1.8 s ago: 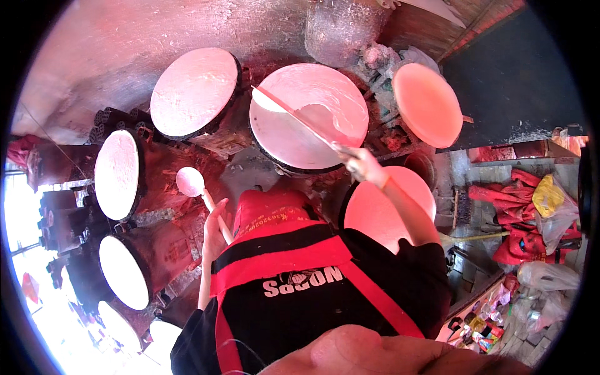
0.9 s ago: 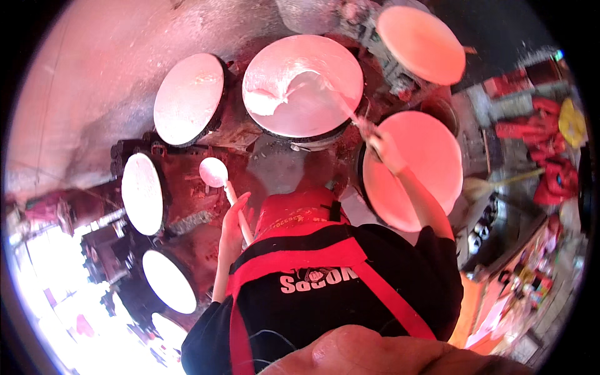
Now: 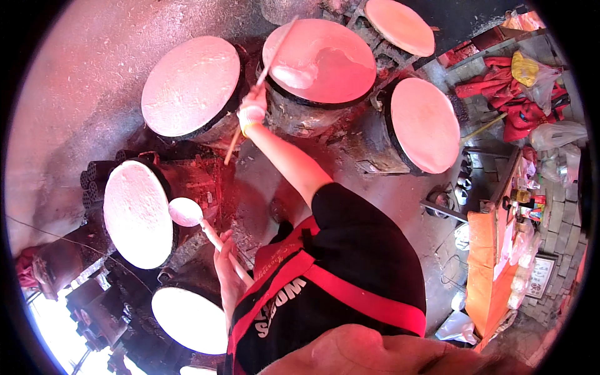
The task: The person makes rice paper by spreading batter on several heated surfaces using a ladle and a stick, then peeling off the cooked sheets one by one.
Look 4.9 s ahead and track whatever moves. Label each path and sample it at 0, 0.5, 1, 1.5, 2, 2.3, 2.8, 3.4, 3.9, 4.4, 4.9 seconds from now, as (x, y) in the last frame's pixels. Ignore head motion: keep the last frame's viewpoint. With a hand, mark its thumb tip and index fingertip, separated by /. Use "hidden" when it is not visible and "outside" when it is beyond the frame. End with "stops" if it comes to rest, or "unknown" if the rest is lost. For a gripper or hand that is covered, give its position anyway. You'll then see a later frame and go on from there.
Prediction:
metal ladle with pale handle: (208, 230) (228, 208) (272, 178) (300, 163) (299, 143) (300, 141) (294, 142) (305, 89) (275, 139) (309, 192) (344, 179)
long flat wooden stick: (261, 84) (318, 109) (335, 113) (365, 82) (334, 90) (343, 101) (359, 97) (328, 127) (347, 127) (369, 137) (427, 118)
left hand: (230, 238)/(229, 231) (245, 215)/(247, 206) (291, 191)/(290, 181) (319, 173)/(318, 169) (310, 158)/(310, 157) (307, 155)/(307, 155) (303, 151)/(302, 153) (309, 93)/(308, 94) (280, 146)/(281, 147) (308, 196)/(312, 193) (343, 183)/(348, 178)
right hand: (255, 91)/(258, 85) (317, 109)/(316, 105) (348, 123)/(343, 118) (364, 86)/(360, 84) (339, 98)/(336, 93) (344, 107)/(346, 99) (357, 103)/(357, 97) (336, 138)/(332, 130) (355, 146)/(357, 132) (398, 167)/(403, 158) (447, 131)/(446, 127)

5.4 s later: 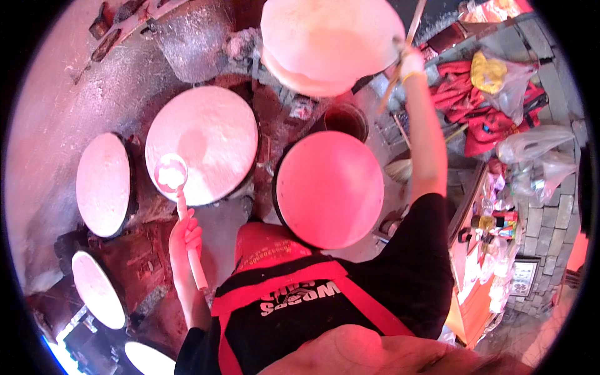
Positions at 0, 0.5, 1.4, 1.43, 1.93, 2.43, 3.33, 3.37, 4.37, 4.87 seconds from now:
metal ladle with pale handle: (183, 208) (170, 207) (330, 374) outside (326, 360) outside outside outside (391, 210) (352, 185)
long flat wooden stick: (404, 52) (346, 96) (271, 363) (276, 365) outside outside (332, 354) (332, 341) (411, 187) (375, 191)
round rice paper sheet: (330, 36) (314, 65) stops
left hand: (184, 221)/(189, 214) (171, 217)/(176, 211) (331, 371)/(329, 370) (335, 370)/(334, 372) (325, 360)/(324, 361) outside outside outside (397, 213)/(388, 205) (358, 194)/(356, 195)
right hand: (387, 39)/(387, 45) (346, 86)/(342, 89) (288, 343)/(285, 342) (292, 346)/(289, 344) (312, 367)/(310, 374) (322, 371)/outside (355, 330)/(345, 339) (358, 320)/(346, 326) (418, 193)/(408, 182) (380, 220)/(382, 206)

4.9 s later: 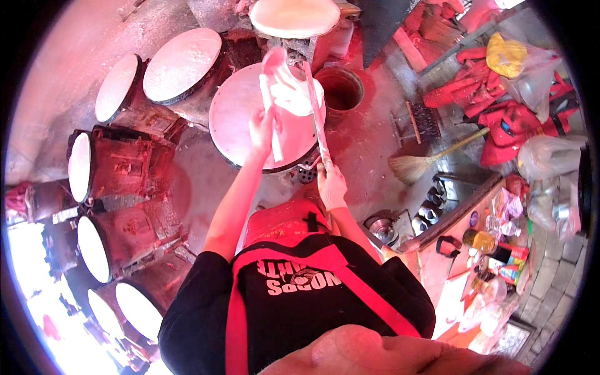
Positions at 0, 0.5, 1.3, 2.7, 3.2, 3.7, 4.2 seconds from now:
metal ladle with pale handle: (267, 96) (198, 135) (194, 203) (232, 256) (209, 224) (179, 256) (178, 254)
long flat wooden stick: (320, 131) (296, 150) (276, 135) (288, 109) (290, 150) (214, 129) (240, 165)
left hand: (273, 107)/(274, 111) (210, 160)/(207, 167) (211, 220)/(210, 225) (251, 258)/(248, 255) (224, 240)/(225, 232) (194, 272)/(196, 267) (193, 268)/(195, 262)
right hand: (321, 168)/(327, 153) (289, 165)/(296, 155) (272, 138)/(273, 130) (303, 116)/(296, 113) (320, 170)/(313, 162) (215, 141)/(211, 134) (237, 173)/(243, 163)

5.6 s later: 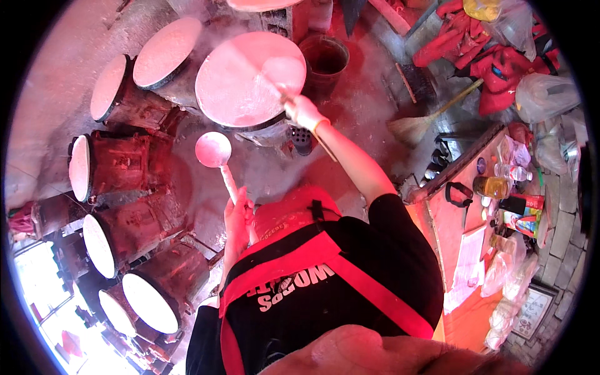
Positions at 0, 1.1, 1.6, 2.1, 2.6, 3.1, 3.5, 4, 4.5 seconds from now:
metal ladle with pale handle: (228, 178) (251, 121) (225, 155) (163, 173) (96, 188) (84, 220) (81, 222) (86, 250) (112, 303)
long flat wooden stick: (286, 98) (286, 123) (274, 133) (262, 91) (167, 109) (97, 162) (88, 203) (44, 189) (67, 296)
round rice paper sheet: (80, 168) (80, 168) (80, 168) (80, 168) (80, 168) (80, 168) (78, 171) (59, 179) (88, 294)
left hand: (242, 193)/(247, 191) (260, 121)/(261, 124) (224, 158)/(226, 161) (163, 179)/(170, 178) (98, 195)/(103, 189) (86, 220)/(88, 219) (82, 223)/(83, 219) (86, 250)/(86, 245) (110, 300)/(111, 298)
right hand: (283, 106)/(280, 102) (296, 135)/(292, 129) (302, 155)/(301, 142) (264, 98)/(270, 91) (178, 116)/(178, 125) (103, 159)/(106, 155) (92, 189)/(88, 186) (53, 182)/(56, 183) (70, 298)/(70, 300)

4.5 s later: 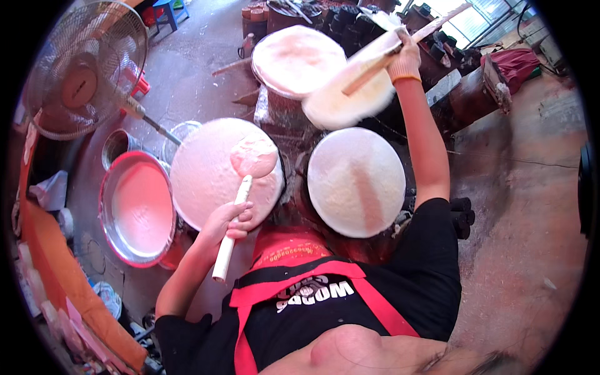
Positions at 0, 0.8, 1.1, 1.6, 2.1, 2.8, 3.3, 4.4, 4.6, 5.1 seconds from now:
metal ladle with pale handle: (243, 193) (223, 158) (327, 214) (450, 274) (442, 259) (425, 253) (380, 268) (341, 297) (336, 301) (339, 303)
long flat wooden stick: (408, 42) (355, 104) (416, 231) (452, 295) (421, 294) (423, 281) (421, 284) (440, 273) (425, 271) (415, 285)
round rice paper sheet: (354, 84) (304, 62) stops
left hand: (246, 204)/(249, 205) (224, 173)/(226, 175) (326, 226)/(325, 223) (446, 274)/(451, 269) (433, 264)/(434, 261) (423, 260)/(417, 263) (379, 280)/(372, 281) (352, 296)/(352, 291) (346, 303)/(346, 296) (349, 306)/(346, 298)
right hand: (400, 41)/(399, 36) (347, 101)/(342, 105) (409, 244)/(400, 244) (435, 317)/(444, 308) (408, 305)/(416, 301) (420, 283)/(423, 279) (416, 288)/(420, 284) (436, 279)/(433, 276) (425, 286)/(423, 278) (420, 299)/(416, 293)

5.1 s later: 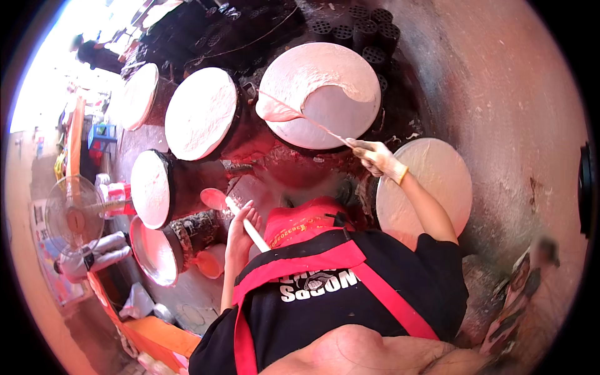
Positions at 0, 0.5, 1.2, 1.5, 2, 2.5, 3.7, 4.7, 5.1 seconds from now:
metal ladle with pale handle: (234, 209) (221, 188) (201, 225) (209, 217) (234, 207) (250, 201) (266, 172) (220, 191) (187, 219)
long flat wooden stick: (328, 132) (343, 180) (286, 142) (280, 143) (311, 156) (361, 113) (343, 149) (341, 178) (224, 136)
left hand: (248, 206)/(250, 200) (230, 194)/(234, 192) (209, 230)/(214, 227) (217, 225)/(223, 221) (242, 218)/(246, 214) (260, 214)/(264, 213) (271, 179)/(270, 185) (225, 198)/(226, 197) (191, 224)/(192, 224)
right hand: (355, 143)/(349, 139) (351, 219)/(344, 206) (283, 147)/(289, 139) (281, 146)/(283, 139) (321, 167)/(321, 159) (358, 121)/(363, 114) (346, 164)/(350, 154) (332, 182)/(341, 172) (248, 169)/(253, 162)

